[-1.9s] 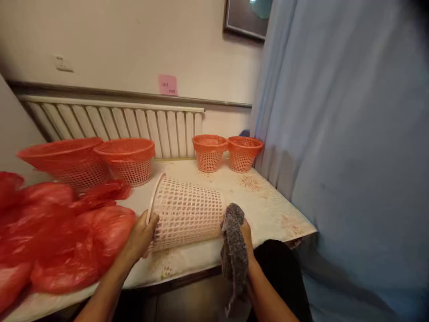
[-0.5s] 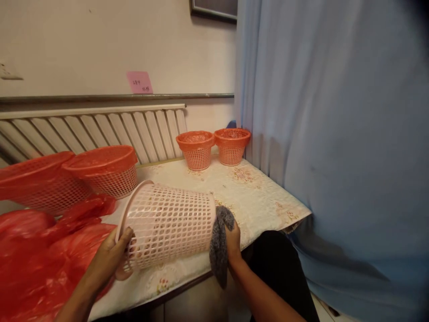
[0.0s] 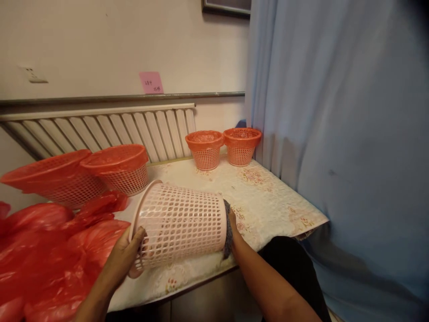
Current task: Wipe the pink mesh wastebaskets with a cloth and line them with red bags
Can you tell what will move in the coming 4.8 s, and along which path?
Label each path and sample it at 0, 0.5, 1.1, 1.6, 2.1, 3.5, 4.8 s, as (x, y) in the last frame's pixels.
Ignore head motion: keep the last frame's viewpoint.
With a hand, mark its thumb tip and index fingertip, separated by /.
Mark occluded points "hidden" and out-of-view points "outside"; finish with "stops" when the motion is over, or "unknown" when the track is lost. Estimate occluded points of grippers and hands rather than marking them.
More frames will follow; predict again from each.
pink mesh wastebasket: (180, 225) (180, 225) (181, 216) (183, 224) hidden (203, 217) (212, 221)
gray cleaning cloth: (228, 229) (237, 244) (193, 252) (210, 245) (219, 249) (213, 235) (196, 266)
left hand: (146, 228)/(144, 234) (146, 232)/(144, 239) (166, 240)/(170, 238) (207, 262)/(204, 243) unknown
right hand: (224, 204)/(221, 204) (232, 217)/(231, 211) (202, 237)/(200, 223) (213, 242)/(213, 229) (224, 250)/(221, 237) (219, 214)/(220, 207) (199, 262)/(190, 248)

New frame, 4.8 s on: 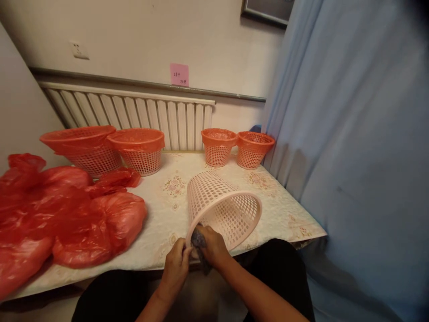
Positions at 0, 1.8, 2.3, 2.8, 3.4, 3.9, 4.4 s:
pink mesh wastebasket: (220, 209) (220, 204) (216, 201) (218, 199) (224, 199) (223, 199) (227, 204)
gray cleaning cloth: (200, 245) (211, 236) (214, 225) (213, 227) (219, 227) (210, 229) (222, 228)
left hand: (189, 246)/(188, 253) (201, 243)/(199, 251) (201, 229)/(200, 233) (210, 238)/(209, 238) (201, 213)/(198, 215) (203, 231)/(202, 234) (197, 217)/(194, 218)
right hand: (203, 242)/(196, 229) (213, 231)/(205, 224) (215, 228)/(213, 226) (214, 227)/(205, 220) (217, 220)/(214, 217) (210, 227)/(201, 219) (219, 219)/(216, 217)

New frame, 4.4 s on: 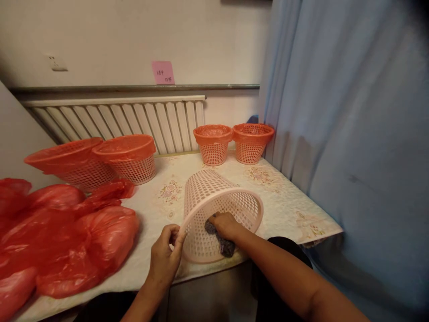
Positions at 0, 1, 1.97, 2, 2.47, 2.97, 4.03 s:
gray cleaning cloth: (220, 236) (206, 237) (204, 240) (201, 243) (207, 237) (202, 242) (209, 241)
left hand: (183, 233)/(181, 234) (177, 242)/(179, 235) (179, 254)/(179, 244) (179, 253)/(179, 243) (181, 235)/(181, 225) (193, 255)/(191, 258) (183, 244)/(182, 247)
right hand: (216, 227)/(213, 224) (206, 232)/(197, 223) (203, 237)/(195, 228) (200, 240)/(192, 231) (208, 234)/(203, 230) (203, 238)/(194, 231) (209, 237)/(202, 231)

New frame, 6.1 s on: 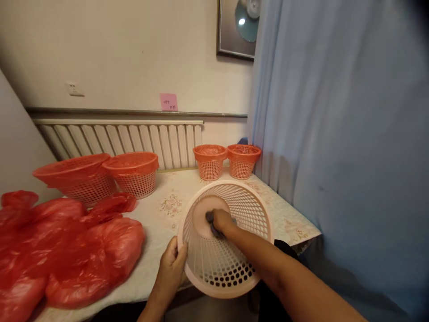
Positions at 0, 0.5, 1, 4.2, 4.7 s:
gray cleaning cloth: (214, 224) (195, 226) hidden hidden (218, 220)
left hand: (188, 241)/(190, 244) (188, 242)/(191, 240) (191, 243)/(191, 251) (189, 252)/(189, 261) (193, 245)/(194, 252)
right hand: (212, 218)/(213, 217) (193, 216)/(193, 213) unknown

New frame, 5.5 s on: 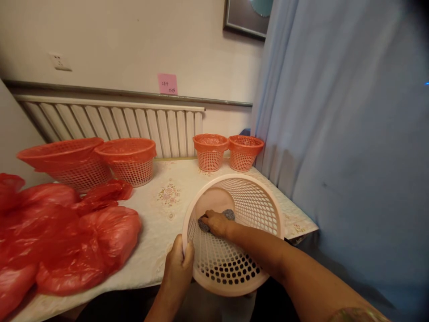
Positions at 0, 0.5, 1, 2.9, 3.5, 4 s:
gray cleaning cloth: (212, 222) (209, 220) (211, 209) (214, 212) (215, 207) (204, 215)
right hand: (209, 226)/(204, 223) (206, 223)/(198, 218) (208, 210)/(200, 201) (215, 201)/(213, 199) (217, 202)/(220, 200) (205, 210)/(202, 209)

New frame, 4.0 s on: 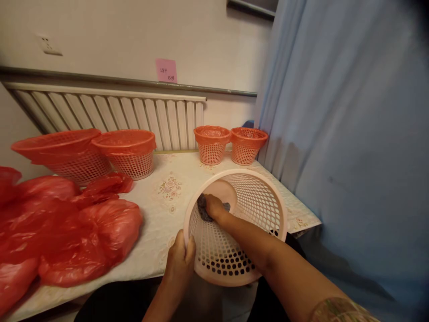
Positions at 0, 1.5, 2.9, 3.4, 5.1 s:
pink mesh wastebasket: (233, 224) (226, 227) (223, 221) (211, 206) hidden
gray cleaning cloth: (206, 208) (200, 203) hidden (215, 195) (244, 190)
left hand: (192, 236)/(194, 240) (184, 241)/(186, 247) (185, 241)/(186, 248) (177, 220)/(178, 224) unknown

